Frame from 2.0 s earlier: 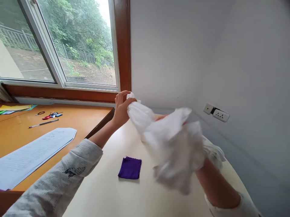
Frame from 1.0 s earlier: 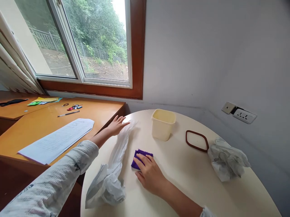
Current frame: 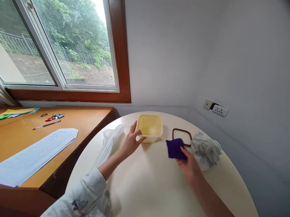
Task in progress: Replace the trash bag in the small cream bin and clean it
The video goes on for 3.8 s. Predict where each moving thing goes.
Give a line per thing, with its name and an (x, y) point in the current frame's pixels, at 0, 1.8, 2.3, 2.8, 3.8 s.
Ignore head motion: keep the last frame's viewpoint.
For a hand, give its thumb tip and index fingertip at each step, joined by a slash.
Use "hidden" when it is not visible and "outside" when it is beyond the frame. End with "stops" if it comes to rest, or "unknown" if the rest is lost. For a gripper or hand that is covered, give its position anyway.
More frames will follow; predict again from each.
purple cloth: (176, 149) hidden (149, 134) (143, 146) (152, 143)
small cream bin: (150, 128) (152, 144) (153, 144) (153, 145) (156, 150)
left hand: (145, 137)/(143, 137) (149, 162)/(140, 136) (150, 160)/(141, 135) (150, 161)/(143, 138) (151, 160)/(150, 144)

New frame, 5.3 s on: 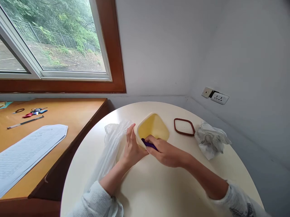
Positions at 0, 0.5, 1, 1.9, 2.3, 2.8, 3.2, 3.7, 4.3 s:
purple cloth: (149, 144) (149, 140) (150, 143) (152, 150) (145, 139) (154, 146) (158, 139) (149, 141) (144, 145)
small cream bin: (152, 131) (156, 137) (157, 137) (153, 133) (152, 132) (154, 133) (153, 133) (155, 130) (153, 133)
left hand: (150, 146)/(135, 127) (150, 148)/(142, 130) (152, 148)/(145, 132) (151, 146)/(139, 129) (152, 146)/(137, 128) (151, 147)/(139, 126) (150, 146)/(139, 126) (148, 141)/(138, 128) (148, 143)/(136, 127)
right hand: (147, 148)/(147, 148) (150, 153)/(148, 154) unknown

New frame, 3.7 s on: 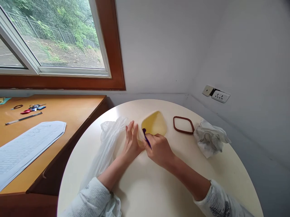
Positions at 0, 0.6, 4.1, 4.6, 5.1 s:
purple cloth: (147, 139) (141, 143) (140, 139) (139, 134) (138, 129)
small cream bin: (153, 128) (151, 131) (146, 128) stops
left hand: (146, 139)/(135, 125) (146, 140)/(134, 124) (149, 144)/(130, 122) (150, 147)/(129, 122) (150, 146)/(131, 122)
right hand: (144, 140)/(145, 140) (147, 148)/(147, 154) (146, 145)/(146, 148) unknown

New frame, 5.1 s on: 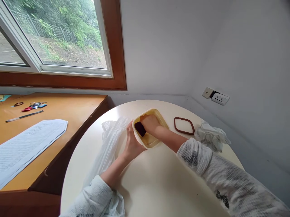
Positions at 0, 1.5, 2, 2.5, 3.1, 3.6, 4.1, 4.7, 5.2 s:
purple cloth: (140, 128) (153, 136) (141, 140) (131, 130) (159, 121) (152, 146) (183, 122) (171, 128) (163, 148)
small cream bin: (150, 128) (144, 123) (148, 126) (153, 129) (146, 126) (143, 124) (144, 122) (141, 114) (141, 114)
brown bin rim ring: (184, 126) (184, 126) (184, 126) (184, 126) (184, 126) (184, 126) (184, 124) (183, 123) (172, 133)
left hand: (153, 145)/(135, 121) (149, 139)/(130, 118) unknown
right hand: (145, 125)/(144, 125) (153, 138)/(156, 140) (140, 144)/(141, 144) (128, 116)/(130, 118) (162, 111)/(163, 116) (157, 132)/(158, 135) (187, 119)/(186, 122) (175, 132)/(172, 130) (170, 153)/(166, 150)

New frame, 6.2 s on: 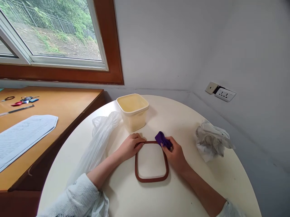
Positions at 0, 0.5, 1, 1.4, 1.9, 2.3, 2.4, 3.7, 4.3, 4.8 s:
purple cloth: (163, 140) (157, 144) (160, 149) (163, 146) (158, 146) (156, 148) (156, 148) (160, 150) (159, 152) (159, 152)
brown bin rim ring: (152, 161) (151, 156) (147, 150) (152, 156) (149, 157) (147, 159) (147, 160) (149, 154) (151, 148) (150, 149)
left hand: (144, 143)/(149, 142) (140, 141)/(138, 145) (135, 139)/(133, 142) (145, 147)/(139, 153) (145, 144)/(149, 140) (143, 143)/(143, 143) (143, 143)/(142, 145) (141, 141)/(134, 148) (139, 142)/(136, 149) (140, 147)/(152, 139)
right hand: (164, 145)/(163, 143) (163, 151)/(159, 146) (164, 152)/(161, 150) (167, 148)/(164, 145) (166, 152)/(159, 148) (165, 154)/(158, 151) (165, 154)/(158, 151) (165, 153)/(162, 151) (163, 155)/(160, 154) (162, 155)/(161, 155)

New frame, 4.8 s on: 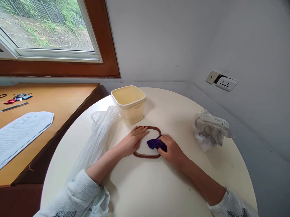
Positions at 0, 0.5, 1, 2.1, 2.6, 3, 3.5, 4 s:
purple cloth: (157, 144) (157, 144) (157, 143) (143, 158) (140, 174) (171, 132) (173, 132) (174, 128)
left hand: (138, 139)/(150, 132) (141, 138)/(148, 129) (141, 136)/(146, 130) stops
right hand: (161, 147)/(159, 147) (161, 147)/(159, 147) (162, 146)/(160, 147) (151, 163)/(143, 162) (148, 173)/(143, 172) (175, 129)/(174, 129) (176, 132)/(180, 119) (174, 133)/(167, 128)

